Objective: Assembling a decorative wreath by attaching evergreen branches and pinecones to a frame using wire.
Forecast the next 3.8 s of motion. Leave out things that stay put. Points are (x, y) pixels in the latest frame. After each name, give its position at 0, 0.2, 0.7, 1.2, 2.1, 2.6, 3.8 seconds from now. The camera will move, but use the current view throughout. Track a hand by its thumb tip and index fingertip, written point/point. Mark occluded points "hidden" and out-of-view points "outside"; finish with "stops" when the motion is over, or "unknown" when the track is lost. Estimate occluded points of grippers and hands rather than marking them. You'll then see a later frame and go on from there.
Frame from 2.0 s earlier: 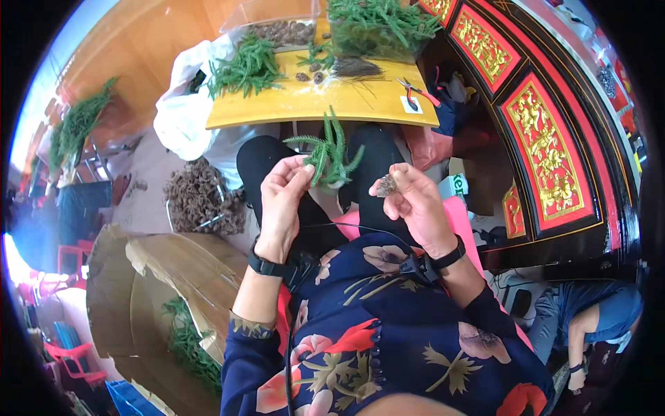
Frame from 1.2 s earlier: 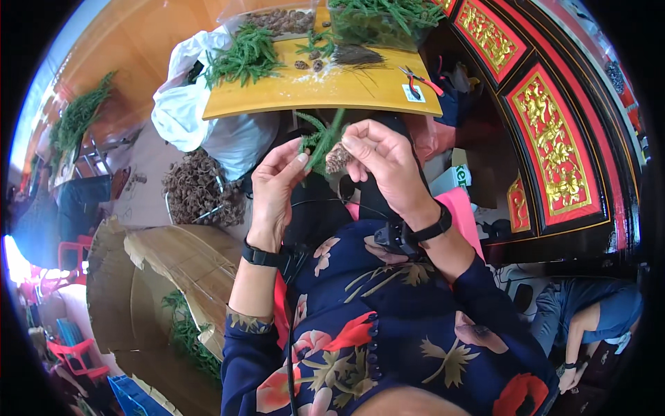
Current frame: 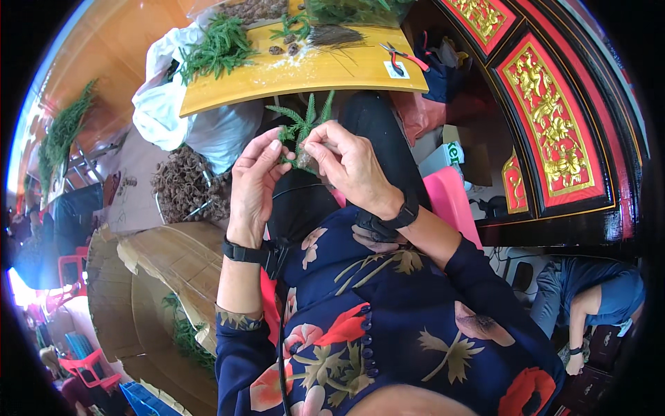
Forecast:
left hand: (270, 140)/(281, 132) (273, 145)/(280, 134) (273, 145)/(278, 134) (275, 147)/(282, 139) (275, 146)/(288, 142) (282, 149)/(293, 139) (300, 156)/(298, 151)
right hand: (312, 146)/(314, 145) (307, 147)/(312, 145) (303, 149)/(309, 147) (301, 149)/(306, 144) (305, 164)/(306, 152) (311, 161)/(313, 148) (311, 165)/(320, 156)

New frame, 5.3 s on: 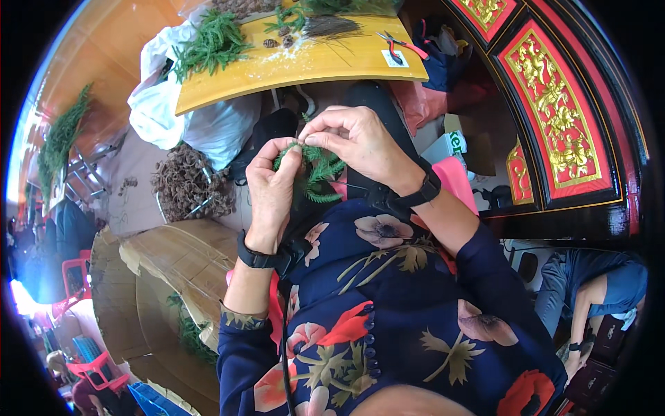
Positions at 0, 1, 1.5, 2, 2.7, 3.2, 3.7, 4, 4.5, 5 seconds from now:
green evergreen sprig: (318, 172) (332, 185) (330, 173) (317, 172) (311, 187) (307, 190) (304, 193) (304, 168) (306, 190) (308, 167)
red-handled needle-nose pliers: (398, 45) (398, 45) (398, 45) (397, 43) (345, 101) (313, 131) (305, 134) (311, 134) (305, 131) (307, 122)
left hand: (297, 147)/(301, 144) (312, 154)/(315, 157) (312, 153)/(314, 155) (292, 146)/(297, 147) (284, 148)/(293, 151) (280, 147)/(288, 152) (281, 151)/(291, 153) (281, 141)/(286, 143) (282, 148)/(289, 151) (281, 137)/(286, 135)
right hand: (311, 139)/(307, 137) (327, 145)/(312, 134) (324, 148)/(322, 140) (383, 60)/(409, 49) (358, 108)/(347, 92) (341, 131)/(318, 117) (340, 127)/(314, 116) (346, 141)/(335, 129) (334, 129)/(316, 113) (329, 141)/(331, 130)

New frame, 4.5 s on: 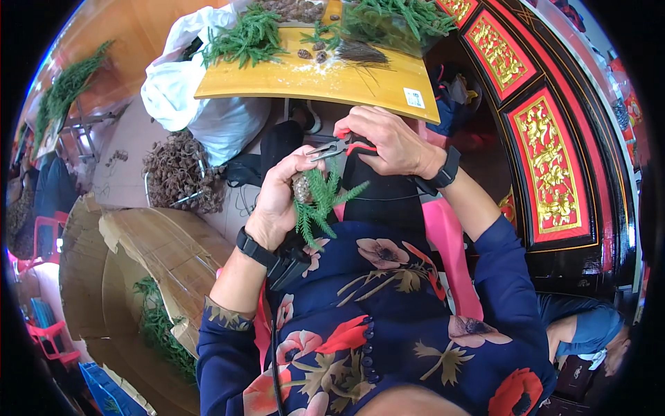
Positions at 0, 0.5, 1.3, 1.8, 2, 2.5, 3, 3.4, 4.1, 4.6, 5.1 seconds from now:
green evergreen sprig: (321, 202) (326, 180) (320, 190) (321, 190) (324, 178) (322, 168) hidden hidden (316, 164) (309, 173) (303, 161)
small brown pinecone: (302, 188) (306, 175) (297, 176) (301, 175) (305, 173) (307, 167) hidden hidden (303, 164) (297, 160) (287, 156)
red-handled needle-nose pliers: (344, 146) (342, 139) (343, 145) (342, 146) (347, 135) (345, 151) (341, 151) (340, 151) (340, 150) (329, 135) (325, 121)
left hand: (308, 157)/(313, 162) (307, 147)/(311, 146) (299, 146)/(304, 145) (305, 150)/(310, 150) (306, 144)/(310, 143) (305, 145)/(308, 141) unknown
right hand: (356, 150)/(345, 132) (348, 161)/(350, 151) (351, 158)/(353, 144) (348, 160)/(349, 147) (348, 158)/(355, 150) (351, 168)/(360, 154) (351, 169)/(356, 155) (348, 168)/(355, 155) (341, 167)/(350, 161) (349, 140)/(357, 134) (352, 136)/(356, 125)

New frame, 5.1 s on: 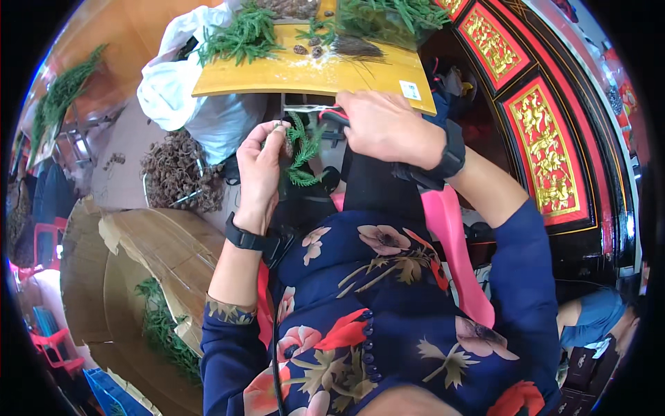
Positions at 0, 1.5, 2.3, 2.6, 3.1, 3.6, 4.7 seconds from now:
green evergreen sprig: (303, 153) (314, 166) (313, 177) (317, 174) (317, 163) (316, 160) hidden
small brown pinecone: (287, 148) (302, 152) (296, 161) (300, 160) (298, 159) (298, 148) hidden
red-handled needle-nose pliers: (325, 111) (336, 130) (339, 136) (342, 136) (340, 134) (337, 132) (397, 33)
left hand: (282, 125)/(290, 125) (296, 132)/(306, 130) (297, 137)/(306, 141) (300, 136)/(306, 141) (297, 132)/(302, 135) (300, 131)/(308, 124) (321, 154)/(301, 127)
right hand: (352, 126)/(355, 116) (353, 147)/(355, 137) (354, 148)/(357, 139) (357, 150)/(358, 140) (356, 149)/(353, 139) (351, 145)/(353, 136) (380, 33)/(391, 41)

